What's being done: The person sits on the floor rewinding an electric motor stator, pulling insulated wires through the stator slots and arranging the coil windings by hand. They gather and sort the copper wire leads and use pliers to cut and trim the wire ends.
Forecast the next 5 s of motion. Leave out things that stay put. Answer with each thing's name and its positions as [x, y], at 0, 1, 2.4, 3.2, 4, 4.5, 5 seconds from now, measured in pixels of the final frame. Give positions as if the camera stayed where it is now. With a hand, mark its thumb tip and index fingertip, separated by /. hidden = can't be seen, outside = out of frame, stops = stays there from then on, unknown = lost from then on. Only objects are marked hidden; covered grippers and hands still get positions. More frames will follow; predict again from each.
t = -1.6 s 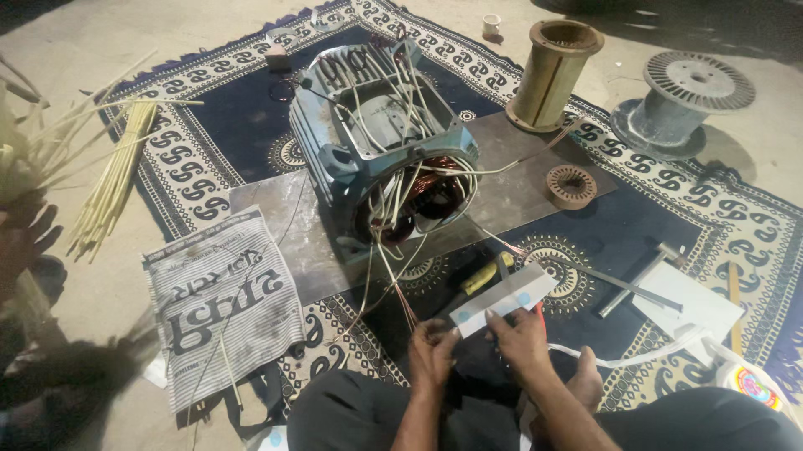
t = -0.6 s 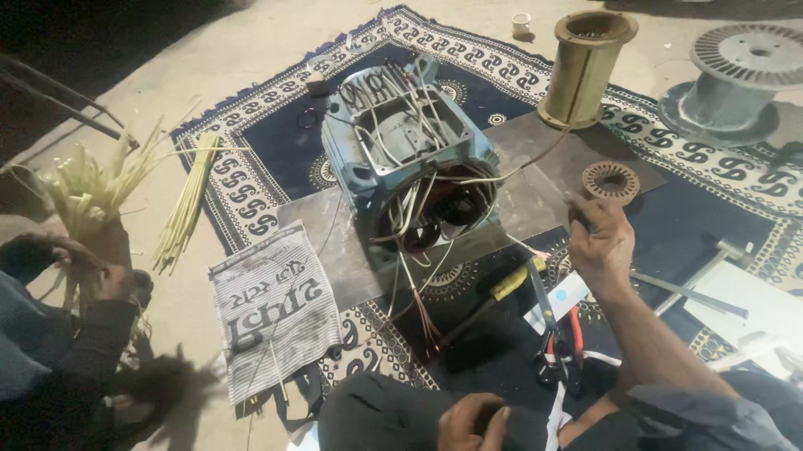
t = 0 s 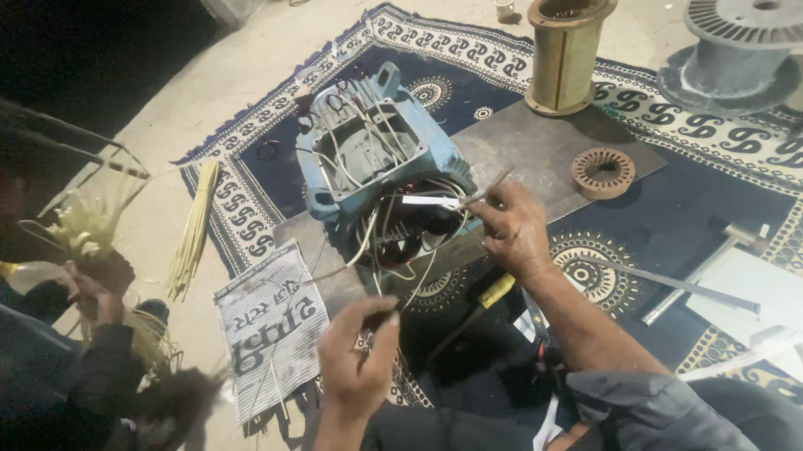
white insulation paper strip: [433, 202] [434, 216] [431, 209] [436, 202] [452, 210] [451, 217] [452, 217]
left hand: [388, 325]/[388, 307] [437, 287]/[435, 245] [414, 221]/[414, 196] [408, 215]/[414, 206] [448, 228]/[452, 210] [436, 223]/[443, 215] [432, 221]/[438, 214]
right hand: [488, 230]/[465, 203] [467, 245]/[444, 214] [460, 234]/[446, 209] [463, 217]/[458, 205] [470, 248]/[467, 232] [472, 244]/[468, 215] [475, 243]/[469, 210]

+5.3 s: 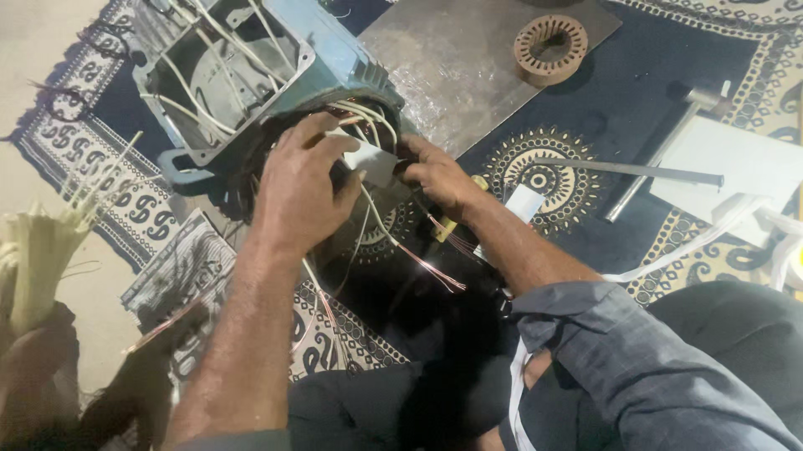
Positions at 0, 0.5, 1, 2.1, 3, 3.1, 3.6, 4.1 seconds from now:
white insulation paper strip: [370, 160] [361, 138] [382, 160] [344, 144] [344, 148] [348, 147] stops
left hand: [357, 174]/[353, 143] [384, 321]/[378, 305] [462, 348]/[465, 320] [378, 213]/[361, 198] [369, 167]/[364, 168] [375, 176]/[374, 178] [385, 175]/[381, 173] [390, 174]/[394, 177]
right hand: [406, 175]/[386, 142] [399, 139]/[393, 135] [385, 151]/[385, 146] [393, 173]/[385, 149] [386, 169]/[383, 164] [397, 167]/[385, 161] [391, 136]/[390, 134] [393, 127]/[394, 130]

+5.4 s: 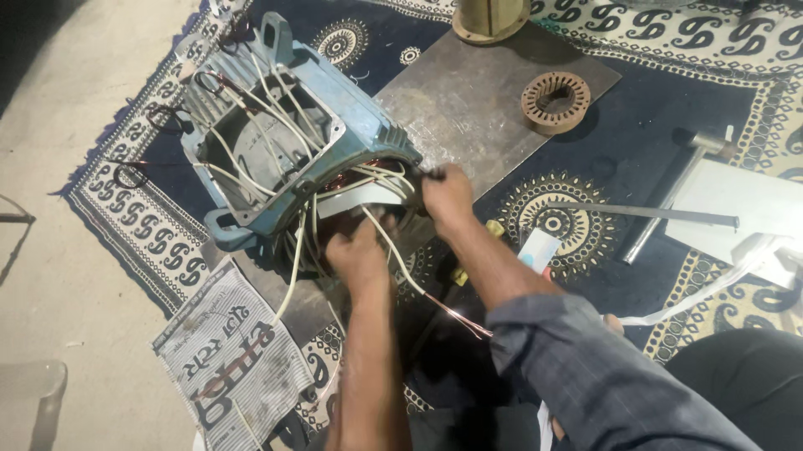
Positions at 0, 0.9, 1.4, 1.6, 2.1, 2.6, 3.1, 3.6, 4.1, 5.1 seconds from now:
white insulation paper strip: [369, 194] [372, 192] [382, 188] [381, 185] [371, 189] [361, 185] [364, 190] [379, 179] [373, 183] [357, 186]
left hand: [375, 208]/[375, 207] [373, 236]/[366, 223] [363, 209]/[359, 195] [365, 204]/[358, 185] [340, 203]/[349, 207] [343, 206]/[352, 205] [347, 196]/[342, 195] [351, 214]/[352, 207] [342, 200]/[340, 217] [271, 231]/[246, 181]
right hand: [424, 182]/[423, 174] [405, 222]/[400, 198] [411, 203]/[406, 193] [411, 194]/[403, 183] [406, 197]/[398, 188] [386, 193]/[383, 188] [372, 196]/[376, 188] [448, 192]/[445, 177] [424, 194]/[416, 182] [491, 207]/[494, 192]

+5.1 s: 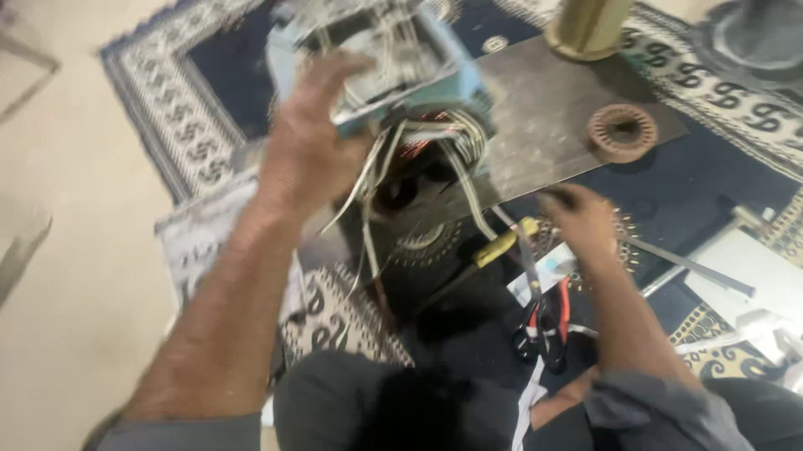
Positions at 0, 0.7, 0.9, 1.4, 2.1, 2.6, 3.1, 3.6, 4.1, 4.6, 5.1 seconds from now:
left hand: [370, 130]/[371, 71] [361, 290]/[359, 283] [359, 291]/[357, 286] [380, 297]/[381, 292] [420, 337]/[428, 322] [354, 306]/[362, 290] [438, 190]/[435, 179] [418, 143]/[406, 129] [403, 138]/[406, 132] [400, 148]/[397, 143] [405, 150]/[403, 143]
right hand: [544, 199]/[549, 188] [572, 275]/[580, 275] [576, 275]/[587, 273] [600, 255]/[602, 254] [553, 213]/[561, 207] [565, 204]/[558, 210] [521, 198]/[517, 193] [428, 247]/[426, 238] [468, 148]/[473, 150] [457, 144]/[464, 150] [440, 157]/[446, 158]

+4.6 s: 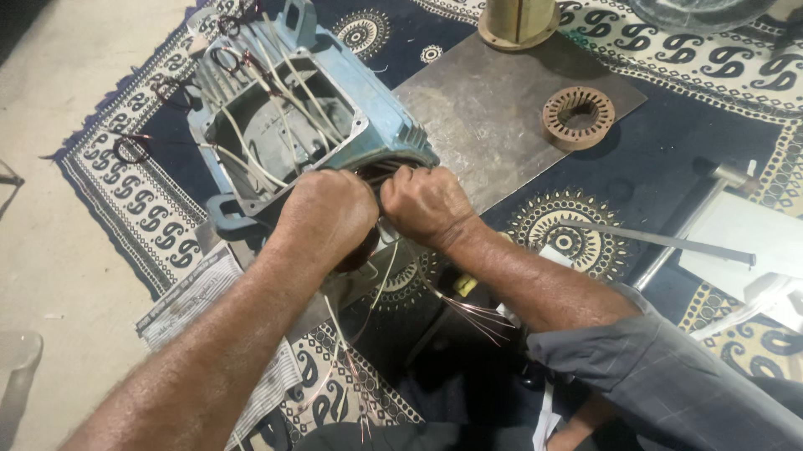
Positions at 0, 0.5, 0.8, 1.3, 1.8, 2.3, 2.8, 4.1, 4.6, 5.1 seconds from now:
white insulation paper strip: [378, 185] [371, 192] [354, 198] [360, 194] stops
left hand: [337, 212]/[333, 208] [341, 214]/[338, 207] [325, 220]/[318, 217] [369, 232]/[346, 136] [369, 211]/[347, 138] [354, 233]/[337, 134] [341, 242]/[333, 131] unknown
right hand: [397, 190]/[407, 194] [384, 207]/[390, 207] [397, 204]/[394, 203] [408, 192]/[391, 159] [409, 188]/[398, 166] [463, 179]/[467, 170] [432, 206]/[425, 185] [414, 195]/[412, 186] [440, 180]/[437, 181] [437, 179]/[440, 181]

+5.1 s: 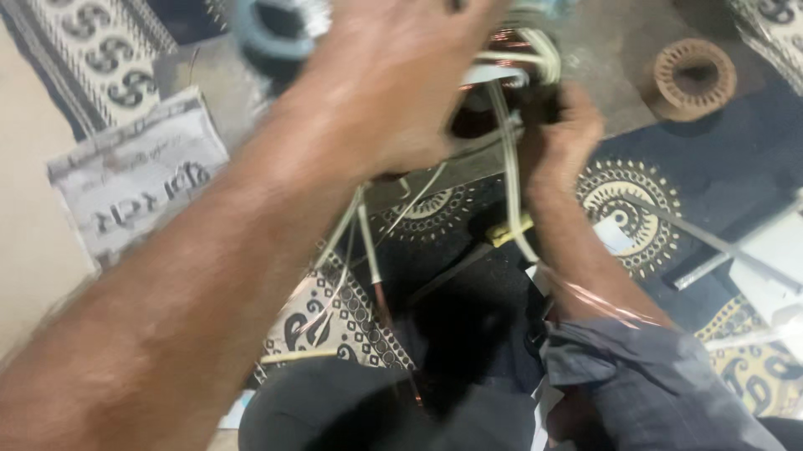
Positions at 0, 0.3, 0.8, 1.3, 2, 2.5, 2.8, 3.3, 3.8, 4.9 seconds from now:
left hand: [424, 137]/outside [408, 125]/outside [398, 117]/outside [402, 106]/outside [436, 125]/outside [462, 104]/outside [468, 114]/outside [470, 120]/outside [347, 176]/[321, 156] [294, 195]/[311, 204]
right hand: [535, 95]/[536, 99] [542, 139]/[537, 115] [490, 173]/[509, 137] [488, 185]/[513, 119] [494, 182]/[528, 109] [649, 332]/[654, 246] [604, 353]/[598, 289] [560, 347]/[555, 287] [594, 354]/[588, 292] [596, 348]/[591, 289]

